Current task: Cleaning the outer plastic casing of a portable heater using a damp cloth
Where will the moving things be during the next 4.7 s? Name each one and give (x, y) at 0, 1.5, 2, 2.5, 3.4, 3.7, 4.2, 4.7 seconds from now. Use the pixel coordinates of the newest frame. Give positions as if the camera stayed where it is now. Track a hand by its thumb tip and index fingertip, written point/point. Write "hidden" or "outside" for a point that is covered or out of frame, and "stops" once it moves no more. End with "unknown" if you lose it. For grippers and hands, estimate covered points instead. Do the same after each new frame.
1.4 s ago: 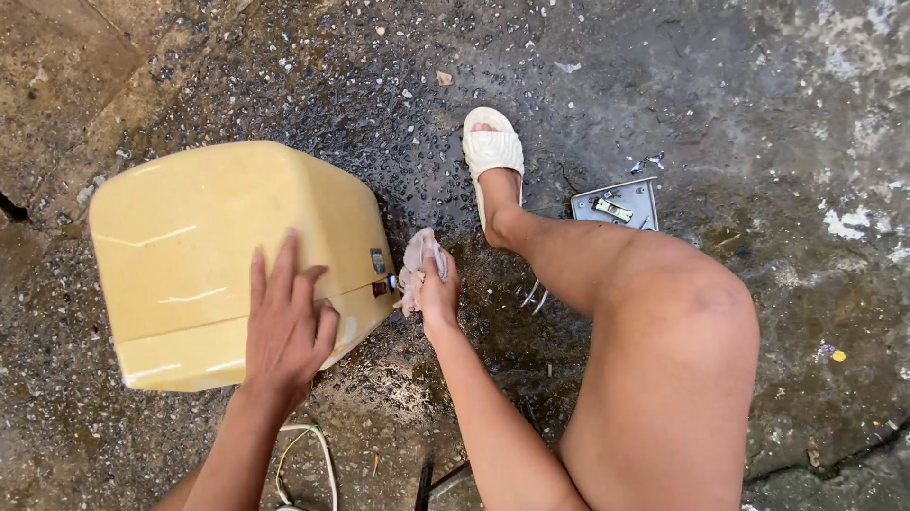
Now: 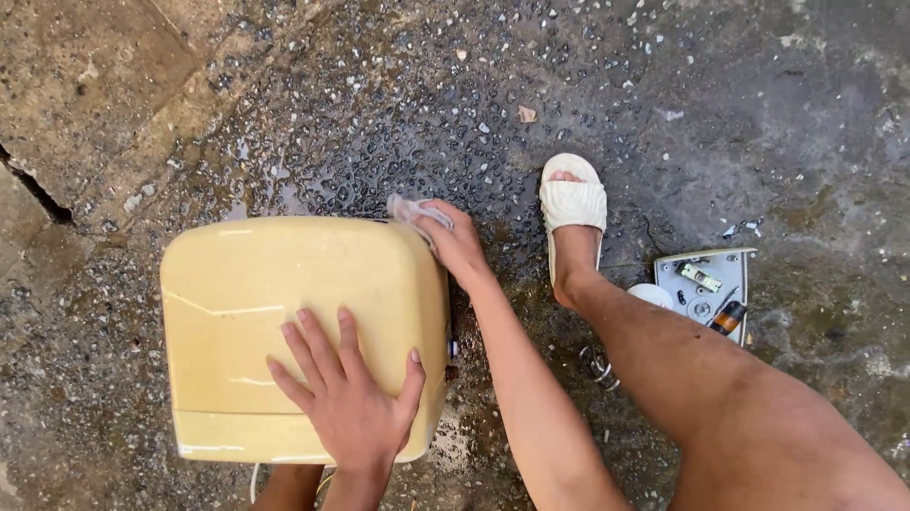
yellow plastic heater: (303, 338) (360, 362) (354, 366) (359, 361) (374, 364) (382, 356) (362, 360) (368, 344)
stained pale pink cloth: (415, 216) (431, 403) (336, 234) (452, 430) (304, 238) (286, 328) (361, 468) (272, 277)
left hand: (414, 354)/(340, 308) (278, 414)/(272, 399) (270, 417)/(268, 403) (278, 412)/(272, 396) (304, 420)/(271, 404) (289, 422)/(288, 391) (246, 441)/(282, 389) (279, 423)/(283, 380)
right hand: (417, 219)/(413, 208) (397, 435)/(373, 399) (315, 271)/(291, 235) (455, 449)/(430, 417) (282, 266)/(273, 245) (280, 376)/(250, 363) (361, 509)/(326, 494) (240, 289)/(209, 264)

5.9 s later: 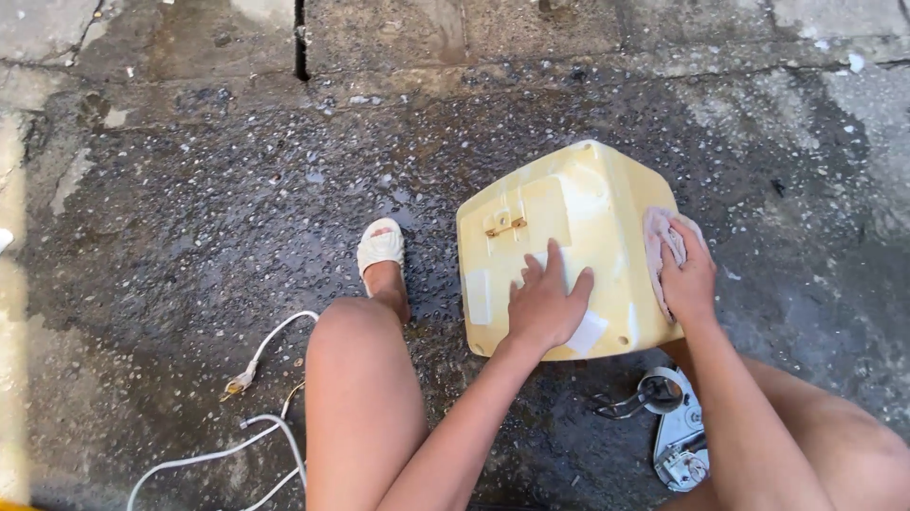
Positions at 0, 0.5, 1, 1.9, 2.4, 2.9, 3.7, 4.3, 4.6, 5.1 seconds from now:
yellow plastic heater: (566, 253) (578, 281) (551, 285) (541, 277) (541, 277) (537, 276) (542, 284) (565, 272) stops
stained pale pink cloth: (664, 255) (694, 270) (657, 284) (558, 198) (494, 207) (610, 265) (572, 326) (480, 265) (502, 228) (594, 340)
left hand: (584, 270)/(549, 247) (473, 282)/(478, 301) (448, 290)/(452, 301) (454, 285)/(447, 297) (456, 298)/(442, 300) (452, 288)/(446, 299) (452, 293)/(446, 300) (424, 295)/(436, 296) (416, 293)/(426, 293) (421, 298)/(421, 292)
right hand: (665, 246)/(670, 221) (692, 263)/(692, 251) (658, 288)/(644, 277) (550, 202)/(562, 185) (492, 193)/(491, 182) (611, 270)/(621, 252) (558, 345)/(557, 314) (474, 258)/(465, 234) (465, 252)/(460, 239) (580, 358)/(556, 341)

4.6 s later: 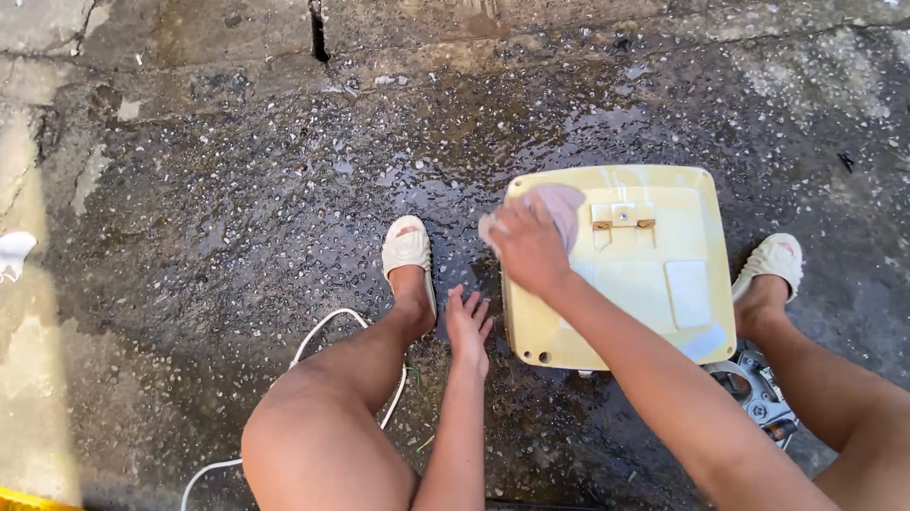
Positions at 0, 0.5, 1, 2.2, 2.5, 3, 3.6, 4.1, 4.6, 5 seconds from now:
yellow plastic heater: (617, 268) (617, 268) (617, 268) (599, 234) (597, 238) (644, 289) (644, 289) (592, 295) (604, 274) (599, 265)
stained pale pink cloth: (540, 217) (648, 338) (558, 328) (536, 184) (601, 166) (673, 304) (563, 295) (492, 213) (522, 191) (642, 170)
left hand: (450, 291)/(458, 287) (458, 298)/(455, 288) (489, 280)/(484, 289) (509, 281)/(472, 267) (513, 279)/(475, 268) (519, 296)/(492, 279) (559, 292)/(553, 307) (492, 200)/(481, 211) (544, 191)/(527, 181) (669, 175)/(648, 170)
right hand: (501, 245)/(494, 230) (632, 356)/(606, 340) (522, 360)/(506, 349) (490, 179)/(491, 172) (588, 168)/(587, 150) (678, 317)/(673, 289) (581, 311)/(587, 255) (633, 279)/(656, 251) (631, 273)/(660, 241) (634, 270)/(661, 238)

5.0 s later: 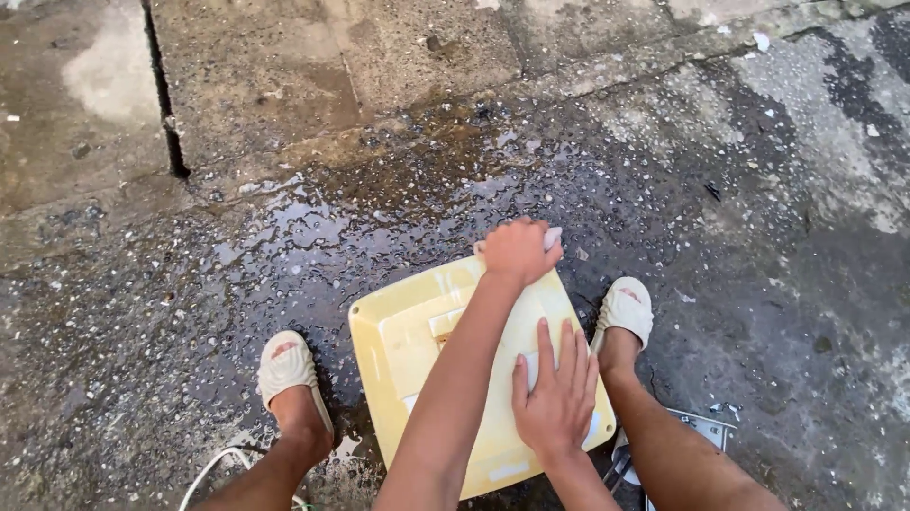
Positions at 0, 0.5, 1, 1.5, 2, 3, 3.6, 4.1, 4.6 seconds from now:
yellow plastic heater: (479, 372) (490, 387) (483, 394) stops
stained pale pink cloth: (526, 241) (376, 315) (402, 414) (399, 345) (437, 470) outside (500, 317) (454, 212) (488, 338)
left hand: (551, 244)/(533, 239) (391, 316)/(381, 300) (419, 410)/(398, 381) (422, 368)/(420, 336) (433, 473)/(452, 436) outside/(420, 468) (263, 154)/(301, 146) (306, 335)/(331, 284) (424, 449)/(438, 408)
right hand: (524, 364)/(544, 325) (527, 364)/(550, 329) (529, 361)/(550, 325) (530, 354)/(551, 319) (537, 389)/(533, 353) (566, 453)/(578, 446) (765, 91)/(797, 30) (744, 163)/(733, 142) (610, 385)/(603, 378)

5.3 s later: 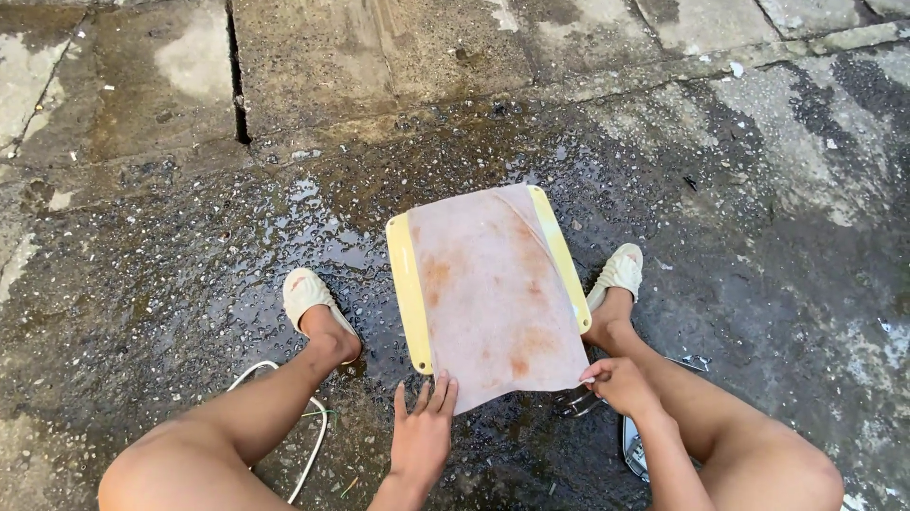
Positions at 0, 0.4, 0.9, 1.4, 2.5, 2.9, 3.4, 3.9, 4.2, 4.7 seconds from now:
yellow plastic heater: (486, 280) (486, 280) (486, 280) (486, 280) (480, 297) (477, 295) (479, 293) (481, 275) (479, 299) (469, 319)
stained pale pink cloth: (495, 295) (494, 292) (492, 300) (481, 299) (453, 293) (505, 276) (516, 272) (509, 243) (508, 266) (498, 317)
left hand: (440, 422)/(449, 379) (416, 318)/(414, 305) (418, 276)/(414, 282) (398, 288)/(390, 288) (393, 320)/(387, 303) (389, 318)/(385, 304) (391, 316)/(386, 302) (412, 359)/(400, 348) (394, 312)/(388, 314) (413, 293)/(382, 290)
right hand: (596, 384)/(584, 384) (580, 281)/(578, 272) (568, 253)/(566, 256) (525, 256)/(532, 239) (407, 353)/(425, 305) (478, 337)/(507, 298) (508, 295)/(541, 266) (506, 222)/(543, 207) (514, 246)/(554, 238) (465, 373)/(482, 340)

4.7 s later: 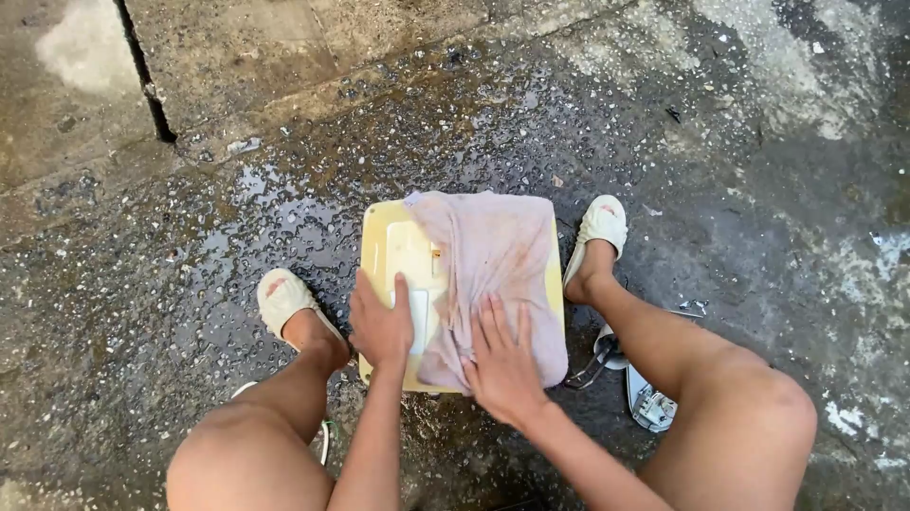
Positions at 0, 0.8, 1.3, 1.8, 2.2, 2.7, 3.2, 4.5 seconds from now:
yellow plastic heater: (462, 294) (461, 303) (463, 290) (461, 296) (472, 300) (472, 300) (475, 289) (479, 302)
stained pale pink cloth: (491, 284) (508, 251) (398, 234) (530, 227) (572, 243) (505, 244) (461, 252) (420, 211)
left hand: (397, 276)/(362, 274) (401, 279)/(363, 275) (398, 280)/(363, 271) (394, 275)/(367, 271) (411, 270)/(378, 232) (376, 266)/(352, 228) (391, 292)/(373, 283) (376, 286)/(373, 283)
right hand: (466, 349)/(477, 310) (472, 203)/(494, 197) (382, 221)/(385, 203) (516, 246)/(513, 241) (592, 222)/(596, 195) (539, 197)/(543, 176) (432, 283)/(412, 258) (403, 217)/(397, 205)

